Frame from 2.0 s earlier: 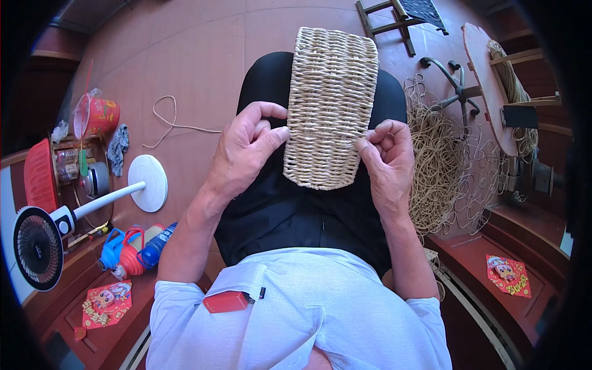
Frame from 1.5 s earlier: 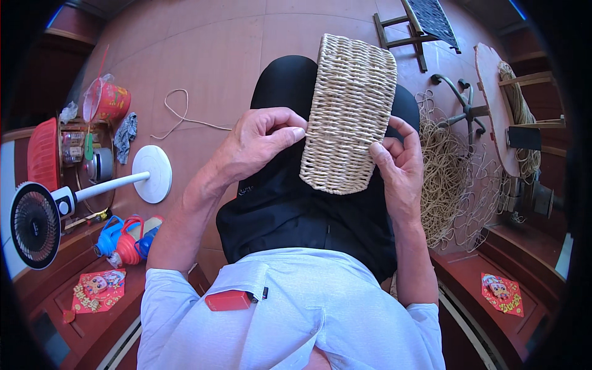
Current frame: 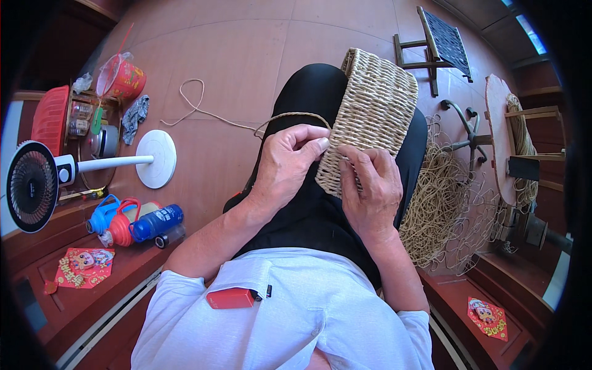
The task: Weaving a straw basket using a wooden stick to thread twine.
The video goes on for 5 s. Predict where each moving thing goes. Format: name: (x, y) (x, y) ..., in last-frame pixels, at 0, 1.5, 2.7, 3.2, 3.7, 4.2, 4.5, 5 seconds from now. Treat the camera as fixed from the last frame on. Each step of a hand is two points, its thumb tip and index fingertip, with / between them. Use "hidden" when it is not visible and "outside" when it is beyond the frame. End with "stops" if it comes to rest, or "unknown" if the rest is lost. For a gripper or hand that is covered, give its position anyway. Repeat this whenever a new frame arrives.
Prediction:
woven straw basket: (370, 120) (373, 119) (373, 106) (371, 109) (367, 110) (367, 112) (368, 126) (368, 126)
strand of straw twine: (254, 129) (252, 129) (228, 122) (226, 123) (238, 136) (242, 141) (356, 167) (238, 163)
left hand: (327, 142)/(332, 136) (333, 144)/(342, 110) (328, 140)/(338, 113) (327, 139)/(337, 113) (333, 135)/(341, 112) (334, 143)/(341, 110) (311, 166)/(328, 119) (103, 108)/(110, 100)
right hand: (347, 162)/(346, 149) (344, 160)/(347, 153) (318, 155)/(328, 148) (334, 157)/(330, 138) (340, 155)/(335, 143) (344, 157)/(344, 146) (476, 167)/(470, 175) (503, 232)/(498, 236)

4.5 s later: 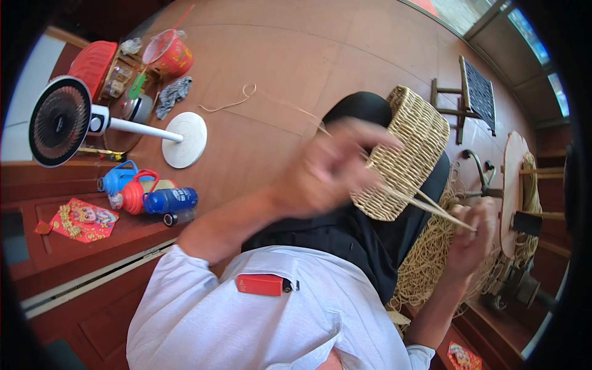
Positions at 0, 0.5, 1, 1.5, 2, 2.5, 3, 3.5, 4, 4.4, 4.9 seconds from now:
strand of straw twine: (388, 188) (279, 162) (329, 166) (344, 146) (306, 140) (300, 152) (309, 147) (310, 145) (312, 145) (312, 145) (316, 146)
left hand: (359, 175)/(379, 141) (159, 72)/(169, 67) (302, 123)/(317, 102) (306, 119)/(299, 140) (348, 178)/(370, 145) (368, 217)/(369, 211) (370, 167)/(374, 164) (370, 167)/(373, 162) (371, 164)/(371, 160) (373, 166)/(371, 162) (374, 170)/(387, 166)
right hand: (485, 208)/(478, 215) (497, 282)/(491, 285) (462, 237)/(455, 235) (440, 215)/(432, 212) (391, 219)/(387, 214) (394, 219)/(392, 213) (403, 198)/(426, 176) (396, 180)/(420, 153) stops

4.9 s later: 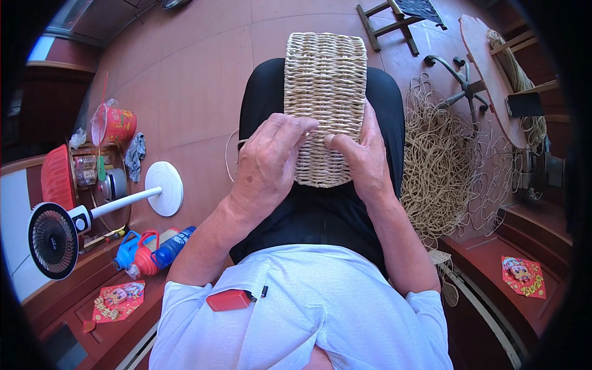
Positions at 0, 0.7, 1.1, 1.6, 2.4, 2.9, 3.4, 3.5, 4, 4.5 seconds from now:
woven straw basket: (325, 109) (325, 109) (326, 109) (326, 109) (324, 108) (324, 97) (322, 98) (321, 100) (322, 106) (323, 107)
strand of straw twine: (227, 153) (227, 153) (226, 154) (225, 155) (233, 154) (234, 150) (232, 141) (230, 143) (311, 130) (236, 146)
left hand: (303, 138)/(312, 127) (297, 135)/(309, 117) (304, 138)/(316, 124) (314, 142)/(321, 134) (316, 137)/(320, 132) (312, 146)/(321, 134) (317, 144)/(318, 139) (317, 145)/(318, 139) (301, 131)/(305, 126) (305, 138)/(309, 132)
right hand: (334, 136)/(348, 89) (336, 137)/(349, 88) (336, 139)/(346, 90) (336, 141)/(341, 94) (334, 143)/(334, 98) (329, 144)/(330, 97) (329, 145)/(328, 98) (332, 145)/(329, 98) stops

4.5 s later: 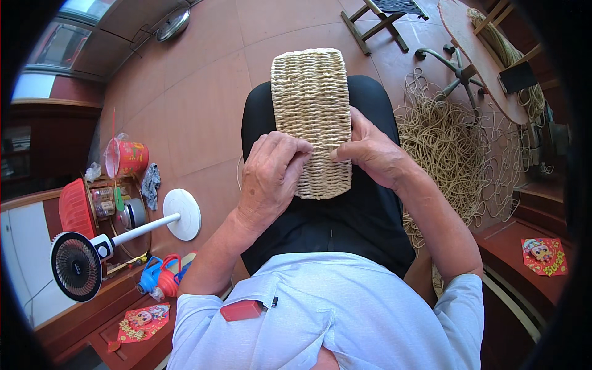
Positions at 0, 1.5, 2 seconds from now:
left hand: (301, 154)/(304, 148) (312, 155)/(316, 150) (317, 158)/(317, 154)

